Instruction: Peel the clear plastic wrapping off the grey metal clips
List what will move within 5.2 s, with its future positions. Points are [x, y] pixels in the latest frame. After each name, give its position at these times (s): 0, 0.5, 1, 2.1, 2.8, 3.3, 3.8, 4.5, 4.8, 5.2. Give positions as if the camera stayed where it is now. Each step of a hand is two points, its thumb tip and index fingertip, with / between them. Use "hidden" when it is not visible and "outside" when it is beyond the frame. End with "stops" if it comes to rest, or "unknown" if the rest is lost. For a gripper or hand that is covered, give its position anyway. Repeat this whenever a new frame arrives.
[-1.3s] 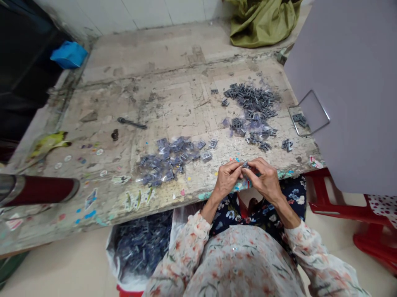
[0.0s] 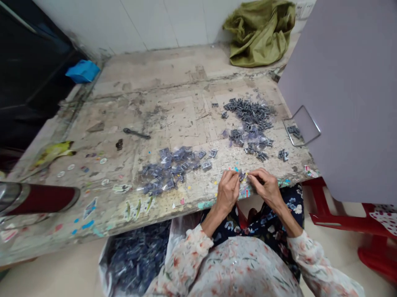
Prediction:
grey metal clip: hidden [247, 149] [253, 162] [256, 165] [259, 164] [259, 170] [253, 173] [267, 176] [271, 177] [267, 176]
clear plastic wrapper: hidden hidden hidden hidden hidden [227, 139] [207, 149] [260, 181] [265, 188] [268, 191]
left hand: [239, 178]/[244, 177] [210, 160]/[208, 149] [245, 170]/[247, 168] [246, 174]/[251, 173] [240, 167]/[245, 165] [230, 145]/[234, 150] [209, 152]/[214, 153] [262, 184]/[261, 185] [267, 189]/[267, 189] [273, 193]/[269, 193]
right hand: [250, 176]/[248, 176] [249, 152]/[246, 148] [255, 161]/[254, 165] [259, 166]/[258, 161] [260, 166]/[259, 161] [262, 171]/[256, 171] [257, 179]/[249, 173] [271, 182]/[266, 179] [276, 184]/[271, 180] [273, 182]/[268, 179]

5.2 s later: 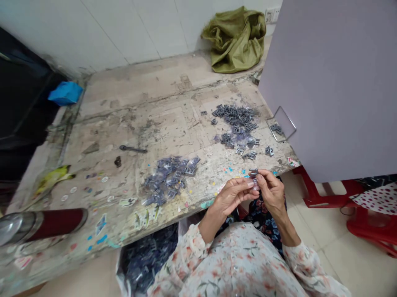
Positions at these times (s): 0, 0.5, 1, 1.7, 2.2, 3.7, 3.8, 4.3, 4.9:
grey metal clip: [253, 172] [256, 170] [255, 175] [253, 180] [252, 182] [247, 186] stops
clear plastic wrapper: [254, 184] [254, 178] [254, 177] [251, 180] [251, 180] [246, 184] stops
left hand: [257, 184]/[255, 186] [255, 183]/[254, 179] [257, 177]/[254, 177] [253, 180]/[253, 183] [253, 180]/[252, 184] [249, 183]/[252, 185] [249, 182]/[252, 185] [250, 184]/[253, 187] [250, 185]/[249, 191]
right hand: [258, 176]/[255, 174] [259, 176]/[257, 173] [258, 181]/[257, 177] [259, 192]/[253, 182] [259, 193]/[255, 182] [252, 192]/[246, 178] stops

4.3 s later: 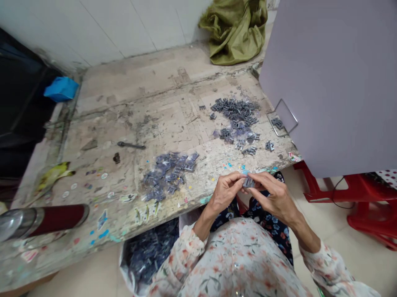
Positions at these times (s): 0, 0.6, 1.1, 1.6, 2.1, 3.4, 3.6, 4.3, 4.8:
grey metal clip: [247, 182] [247, 184] [303, 200] outside outside [242, 185] [257, 188] [250, 162] [257, 161]
clear plastic wrapper: [247, 181] [246, 183] [303, 197] outside outside [241, 183] [256, 186] [246, 162] [251, 168]
left hand: [249, 180]/[252, 183] [249, 181]/[249, 187] [313, 198]/[300, 207] outside outside [244, 181]/[254, 180] [261, 184]/[268, 183] [245, 160]/[250, 163] [252, 168]/[256, 172]
right hand: [252, 188]/[246, 175] [253, 190]/[244, 177] [310, 211]/[310, 193] outside outside [255, 197]/[244, 187] [268, 200]/[261, 193] [256, 170]/[252, 161] [261, 165]/[259, 163]

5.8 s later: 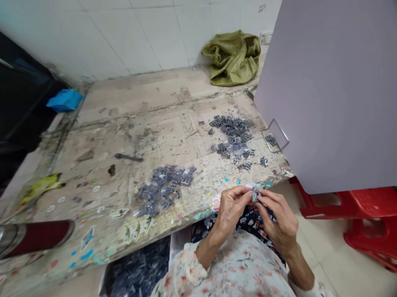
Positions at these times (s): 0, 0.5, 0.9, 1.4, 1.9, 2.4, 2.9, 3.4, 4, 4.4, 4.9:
grey metal clip: [255, 196] [254, 192] [251, 192] [252, 191] [243, 193] [238, 194] [229, 187] [229, 189] [229, 189] [200, 175] [201, 170]
clear plastic wrapper: [254, 195] [254, 191] [250, 191] [251, 190] [242, 192] [237, 193] [229, 187] [229, 189] [229, 189] [200, 175] [201, 170]
grey metal clip: hidden hidden hidden hidden hidden hidden hidden hidden hidden [232, 162] [230, 172]
left hand: [259, 191]/[259, 193] [254, 191]/[261, 193] [249, 193]/[256, 192] [248, 195]/[256, 189] [244, 191]/[249, 191] [238, 194]/[245, 197] [227, 187]/[231, 186] [227, 193]/[232, 188] [227, 194]/[231, 189] [197, 178]/[199, 172] [220, 178]/[222, 176]
right hand: [261, 205]/[258, 198] [257, 200]/[255, 196] [253, 200]/[251, 185] [251, 198]/[251, 189] [248, 200]/[242, 185] [242, 201]/[236, 188] [234, 189]/[229, 184] [233, 192]/[229, 190] [234, 192]/[228, 192] [230, 164]/[229, 162] [229, 171]/[229, 171]

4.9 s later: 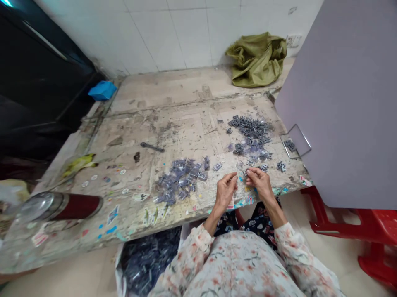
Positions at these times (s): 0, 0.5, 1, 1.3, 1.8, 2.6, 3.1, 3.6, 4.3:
grey metal clip: [247, 172] [244, 185] [256, 189] [260, 177] [262, 181] [264, 187] [264, 188] [285, 199] [382, 283]
clear plastic wrapper: hidden hidden [239, 161] [250, 179] [259, 187] [263, 187] [264, 186] [283, 196] [383, 278]
left hand: [238, 176]/[239, 174] [244, 182]/[246, 188] [244, 164]/[245, 165] [252, 177]/[251, 180] [262, 187]/[260, 189] [263, 188]/[269, 188] [265, 189]/[271, 191] [288, 198]/[289, 201] [382, 273]/[374, 274]
right hand: [248, 170]/[246, 170] [249, 192]/[242, 182] [258, 193]/[254, 190] [261, 182]/[259, 179] [265, 186]/[259, 183] [268, 197]/[266, 189] [267, 198]/[265, 190] [288, 212]/[290, 203] outside

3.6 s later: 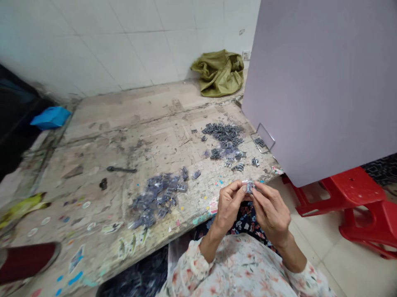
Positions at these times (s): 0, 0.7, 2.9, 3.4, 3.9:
grey metal clip: [249, 187] [316, 230] outside outside hidden
clear plastic wrapper: [247, 186] [316, 226] outside outside hidden
left hand: [251, 186]/[254, 188] [316, 223]/[316, 227] unknown
right hand: [255, 198]/[251, 189] [327, 245]/[333, 222] unknown

